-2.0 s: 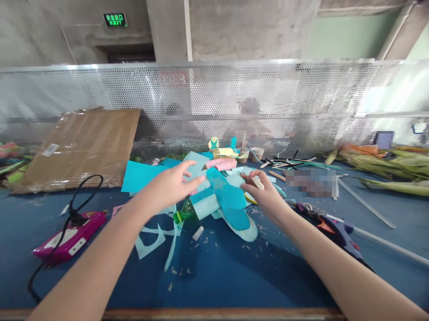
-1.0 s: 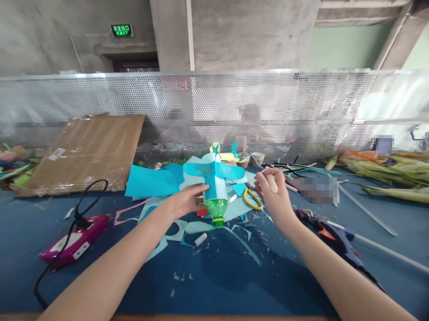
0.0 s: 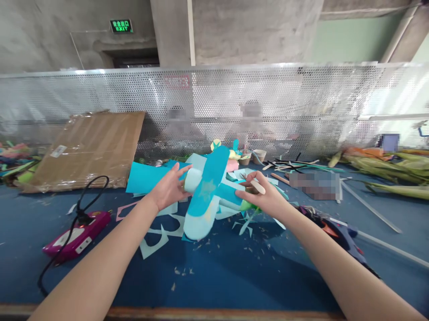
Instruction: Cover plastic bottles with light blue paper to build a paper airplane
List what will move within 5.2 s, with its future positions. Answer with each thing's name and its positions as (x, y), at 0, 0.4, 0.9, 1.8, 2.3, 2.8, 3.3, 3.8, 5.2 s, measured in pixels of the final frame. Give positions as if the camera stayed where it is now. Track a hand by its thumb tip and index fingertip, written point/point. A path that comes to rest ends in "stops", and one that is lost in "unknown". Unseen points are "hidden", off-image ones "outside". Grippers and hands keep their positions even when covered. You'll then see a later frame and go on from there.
blue paper-covered bottle airplane: (213, 190) (211, 193) (215, 198) (217, 203) stops
white marker pen: (257, 185) (269, 183) (256, 196) (250, 199) (248, 199) (247, 199) (245, 200) (247, 200) (255, 194)
left hand: (185, 165)/(194, 167) (199, 179)/(201, 178) (206, 195)/(205, 186) stops
right hand: (237, 191)/(249, 184) (252, 174)/(256, 178) (239, 188)/(246, 191) (234, 188)/(237, 191) (235, 193)/(241, 196) (234, 193)/(242, 198) (231, 195)/(239, 199) (235, 196)/(242, 200) (242, 191)/(248, 192)

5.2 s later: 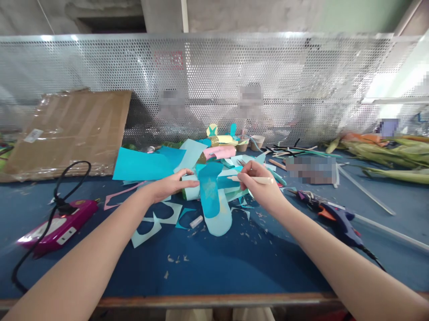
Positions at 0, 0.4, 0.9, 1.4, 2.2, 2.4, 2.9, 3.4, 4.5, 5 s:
right hand: (239, 177)/(245, 178) (241, 176)/(247, 179) (240, 176)/(246, 179) (237, 178)/(244, 180) (240, 178)/(247, 180) (242, 176)/(249, 179) (239, 175)/(246, 179) (248, 169)/(255, 176) (245, 174)/(253, 178) (248, 172)/(255, 175)

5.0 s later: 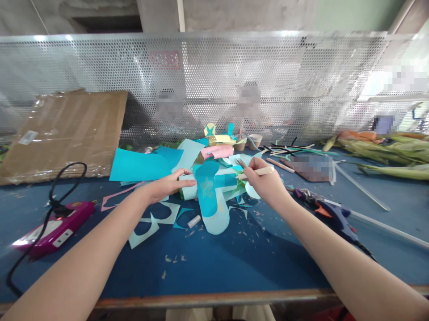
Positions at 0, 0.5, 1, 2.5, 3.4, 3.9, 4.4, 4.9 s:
white marker pen: (255, 174) (253, 174) (241, 181) stops
right hand: (245, 171)/(252, 174) (243, 171)/(250, 175) (227, 180)/(235, 180) (225, 182)/(231, 182) stops

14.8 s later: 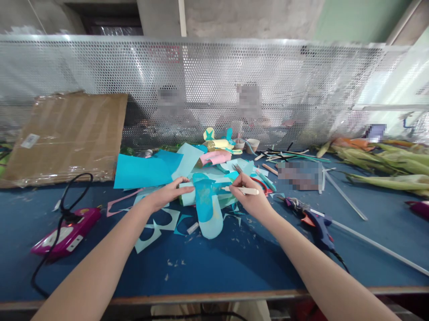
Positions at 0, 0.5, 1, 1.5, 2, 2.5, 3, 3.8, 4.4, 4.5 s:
white marker pen: (241, 190) (242, 190) (241, 190) (253, 183) (248, 185) stops
right hand: (230, 188)/(237, 190) (232, 188)/(238, 190) (231, 188)/(237, 190) (242, 179)/(248, 185) (239, 182)/(244, 187) stops

